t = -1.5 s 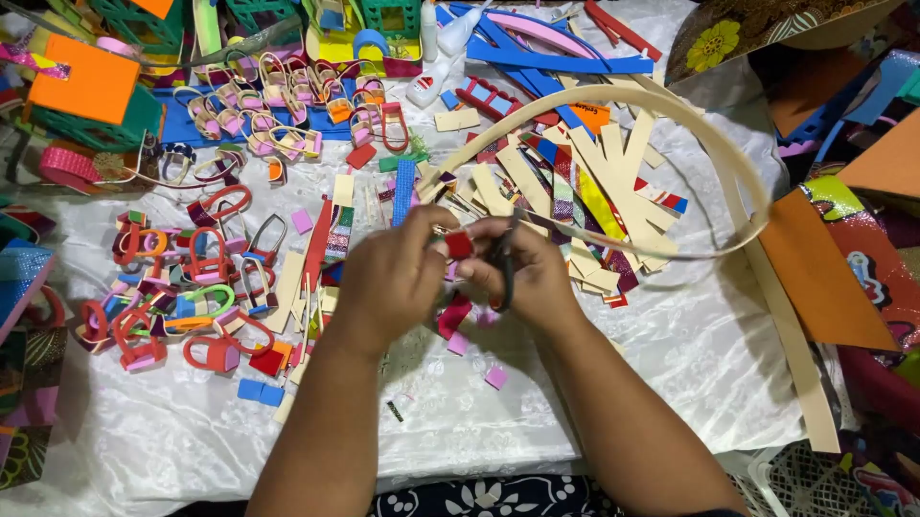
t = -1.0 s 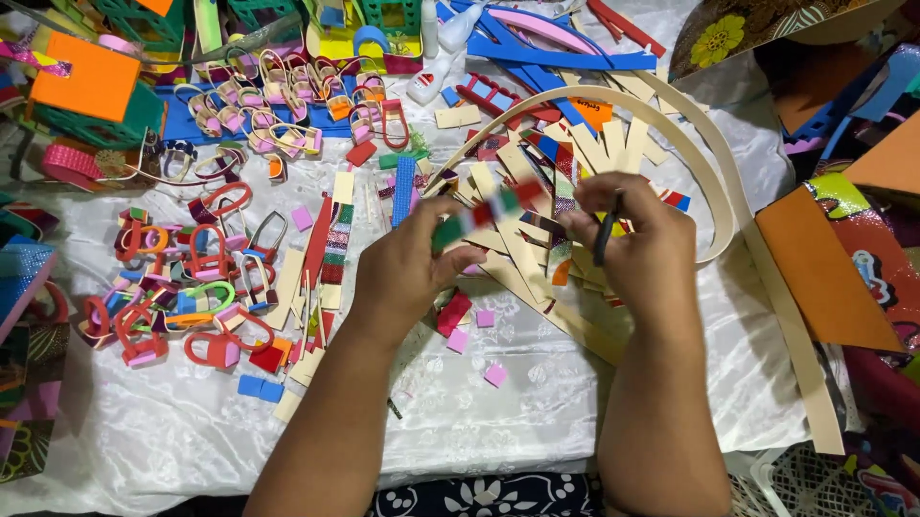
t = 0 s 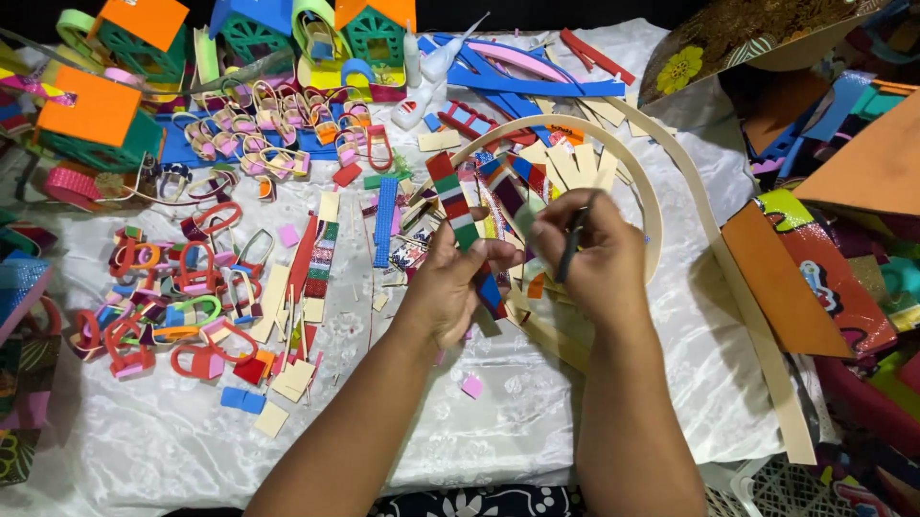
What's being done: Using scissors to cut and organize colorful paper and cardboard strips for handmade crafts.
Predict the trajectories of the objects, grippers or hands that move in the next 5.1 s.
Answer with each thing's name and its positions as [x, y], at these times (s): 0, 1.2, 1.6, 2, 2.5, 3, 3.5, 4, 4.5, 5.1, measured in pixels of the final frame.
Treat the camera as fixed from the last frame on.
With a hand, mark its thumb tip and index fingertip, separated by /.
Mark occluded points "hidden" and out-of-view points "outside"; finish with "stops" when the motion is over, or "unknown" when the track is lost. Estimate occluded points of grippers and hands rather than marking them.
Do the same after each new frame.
black-handled scissors: [572, 238] [504, 261] [504, 262] [507, 258] [502, 257] [523, 271] [511, 271] [491, 269] [480, 284] [473, 304]
long cream strip with patterned side: [611, 144] [558, 147] [559, 145] [554, 144] [555, 146] [569, 153] [579, 153] [588, 146] [583, 137] [566, 85]
short red, green and blue striped strip: [463, 227] [440, 253] [442, 256] [440, 254] [435, 252] [409, 257] [403, 250] [389, 251] [384, 287] [361, 248]
left hand: [487, 246]/[486, 223] [431, 238]/[439, 228] [439, 247]/[454, 239] [436, 246]/[456, 242] [419, 242]/[444, 245] [346, 225]/[370, 221] [322, 232]/[354, 218] [461, 277]/[471, 234] [450, 274]/[458, 267] [407, 215]/[422, 184]
right hand: [532, 226]/[548, 212] [471, 266]/[477, 250] [471, 263]/[474, 246] [469, 260]/[476, 242] [462, 263]/[473, 247] [500, 274]/[500, 251] [483, 279]/[490, 254] [517, 265]/[486, 256] [470, 273]/[473, 270] [442, 319]/[443, 304]

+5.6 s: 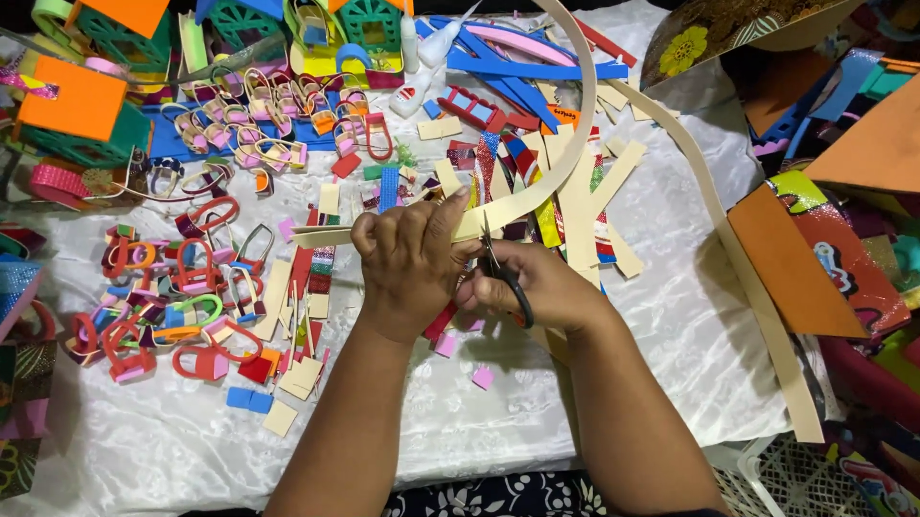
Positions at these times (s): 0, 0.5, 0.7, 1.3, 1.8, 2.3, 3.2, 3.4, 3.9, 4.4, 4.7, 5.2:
black-handled scissors: [497, 269] [490, 270] [489, 270] [489, 267] [492, 266] [511, 250] [486, 289] [486, 294] [504, 276] [534, 242] [517, 243] [499, 254]
long cream strip with patterned side: [586, 79] [611, 85] [611, 85] [559, 84] [559, 84] [542, 86] [446, 73] [440, 82] [417, 93] [411, 68] [400, 73] [388, 79]
short red, green and blue striped strip: [381, 233] [388, 229] [384, 230] [385, 230] [387, 231] [365, 271] [438, 269] [436, 267] [429, 268] [461, 226] [448, 225] [437, 227]
short cream strip with purple and orange pattern: hidden hidden hidden [389, 230] [391, 231] [363, 265] [438, 269] [436, 267] [429, 268] [461, 226] [448, 225] [437, 227]
left hand: [485, 247]/[462, 189] [476, 236]/[462, 200] [475, 235]/[460, 201] [473, 235]/[454, 201] [478, 246]/[460, 209] [286, 204]/[341, 179] [398, 206]/[432, 200] [389, 203]/[423, 198] [398, 204]/[399, 204] [472, 243]/[481, 223] [468, 244]/[472, 206] [450, 233]/[444, 196]
right hand: [468, 289]/[454, 260] [456, 287]/[456, 261] [450, 290]/[458, 270] [446, 297]/[461, 281] [447, 297]/[451, 269] [470, 259]/[491, 230] [473, 313]/[479, 299] [479, 321]/[479, 301] [482, 299]/[488, 270] [486, 255]/[504, 236] [481, 261]/[505, 248] [510, 271]/[497, 245]

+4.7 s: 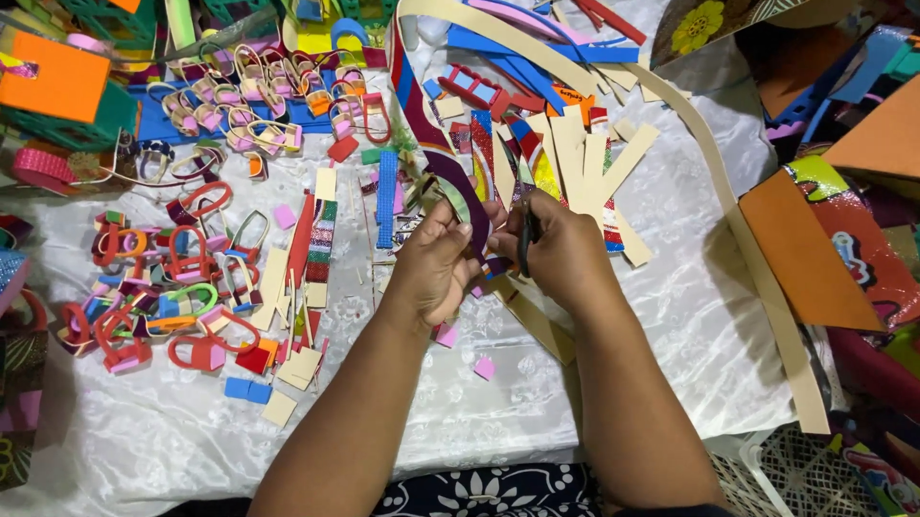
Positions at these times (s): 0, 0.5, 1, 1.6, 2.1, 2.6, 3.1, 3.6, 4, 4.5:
black-handled scissors: [525, 227] [505, 238] [526, 262] [512, 276] [565, 198] [599, 191] [585, 190] [542, 218] [594, 201] [485, 307]
long cream strip with patterned side: [402, 43] [390, 50] [389, 51] [404, 74] [591, 37] [624, 43] [673, 82] [653, 80] [592, 42] [419, 81]
short red, green and blue striped strip: [453, 208] [441, 210] [441, 215] [446, 209] [495, 240] [510, 268] [506, 261] [494, 259] [547, 244] [547, 196]
short cream strip with purple and orange pattern: [453, 208] [441, 210] [441, 215] [447, 209] [495, 240] [512, 264] [507, 261] [494, 259] [489, 254] [435, 223]
left hand: [473, 227]/[477, 188] [454, 216]/[448, 177] [436, 205]/[441, 185] [447, 215]/[459, 187] [513, 244]/[530, 238] [501, 239]/[548, 292] [496, 217]/[513, 306] [494, 220]/[529, 250] [477, 218]/[516, 256] [406, 189]/[465, 206]
right hand: [487, 245]/[512, 232] [516, 256]/[503, 229] [494, 292]/[497, 256] [497, 304]/[492, 278] [517, 204]/[532, 188] [551, 187]/[572, 168] [542, 183]/[567, 172] [495, 218]/[514, 182] [556, 197]/[562, 168] [466, 339]/[476, 292]

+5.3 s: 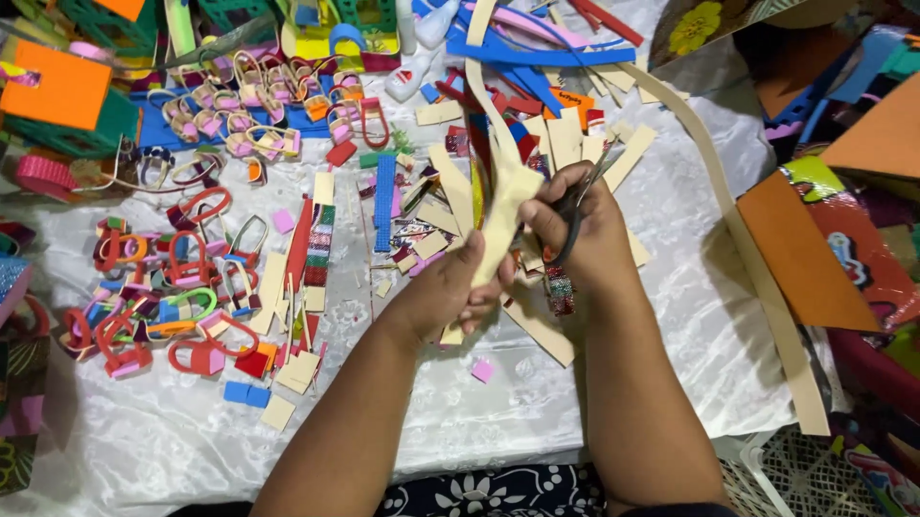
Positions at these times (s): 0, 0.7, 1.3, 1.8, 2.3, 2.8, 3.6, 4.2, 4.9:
black-handled scissors: [575, 204] [519, 244] [531, 286] [521, 278] [522, 283] [519, 285] [514, 285] [505, 282] [442, 297]
long cream strip with patterned side: [482, 93] [507, 101] [523, 121] [515, 124] [475, 114] [495, 116] stops
short cream strip with purple and orange pattern: [496, 244] [449, 277] [440, 297] [436, 293] [437, 301] [437, 303] [432, 304] [431, 303] [404, 242]
left hand: [473, 226]/[511, 281] [467, 240]/[483, 224] [480, 253]/[488, 273] [471, 250]/[482, 270] [473, 255]/[484, 243] [476, 266]/[491, 256] [478, 270]/[490, 257] [475, 270]/[488, 253] [360, 192]/[391, 186]
right hand: [511, 212]/[546, 195] [457, 259]/[487, 241] [507, 336]/[502, 293] [494, 324]/[514, 292] [484, 321]/[497, 288] [491, 329]/[508, 297] [489, 329]/[479, 292] [479, 333]/[467, 294] [459, 323]/[445, 265]

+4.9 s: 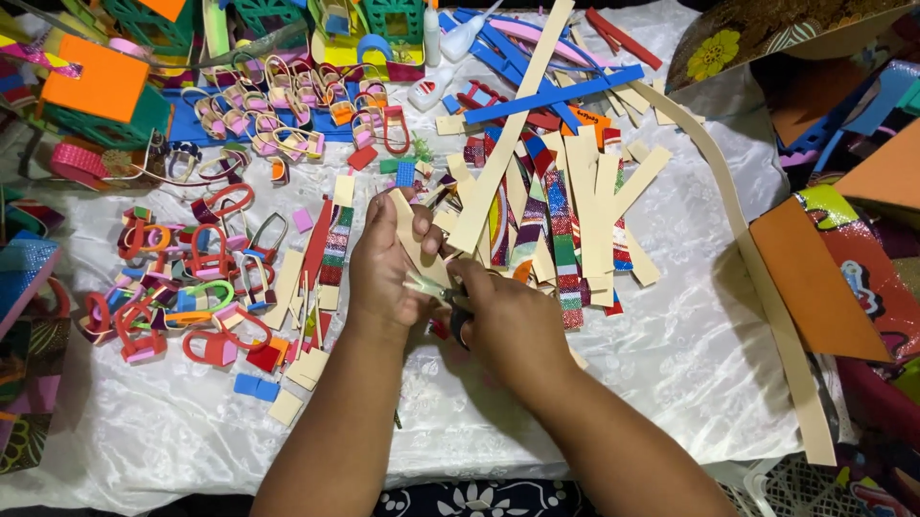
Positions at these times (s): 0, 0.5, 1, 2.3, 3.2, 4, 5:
black-handled scissors: [453, 303] [601, 218] [525, 237] [473, 311] [593, 210] [555, 232] [552, 286]
long cream strip with patterned side: [513, 126] [513, 136] [509, 101] [471, 123] [606, 132] [616, 126] [651, 142]
short cream strip with purple and orange pattern: [420, 247] [554, 188] [485, 213] [460, 224] [527, 237] [472, 293] [459, 301]
long blue foam strip: [555, 96] [555, 96] [555, 96] [555, 96] [671, 160] [669, 179] [669, 179]
left hand: [381, 196]/[411, 192] [482, 258]/[458, 213] [468, 226]/[482, 209] [466, 214]/[477, 197] [513, 263]/[530, 238] [487, 234]/[517, 243] [484, 249]/[506, 260]
right hand: [468, 330]/[458, 272] [574, 227]/[583, 228] [490, 240]/[501, 245] [503, 328]/[483, 303] [540, 203]/[566, 194] [500, 243]/[526, 231] [523, 326]/[518, 283]

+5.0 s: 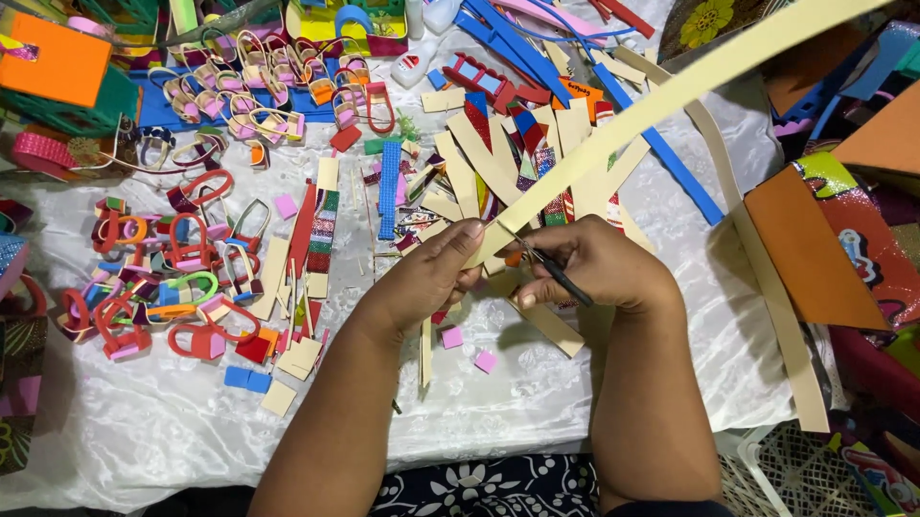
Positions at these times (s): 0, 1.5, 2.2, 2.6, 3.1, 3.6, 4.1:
black-handled scissors: [548, 266] [467, 257] [564, 201] [492, 224] [492, 228] [486, 225] [589, 204]
long cream strip with patterned side: [647, 112] [446, 151] [446, 151] [435, 141] [440, 154] [444, 159] [387, 131]
short cream strip with purple and orange pattern: [453, 284] [416, 216] [555, 157] stops
left hand: [477, 229]/[500, 240] [356, 185]/[431, 195] [457, 214]/[451, 193] [458, 217]/[452, 197] [474, 225]/[457, 195] [481, 237]/[478, 206] [432, 198]/[417, 184]
right hand: [519, 307]/[512, 263] [435, 281]/[454, 231] [568, 212]/[575, 179] [508, 254]/[505, 218] [504, 257]/[505, 224] [501, 259]/[498, 218] [558, 215]/[593, 194]

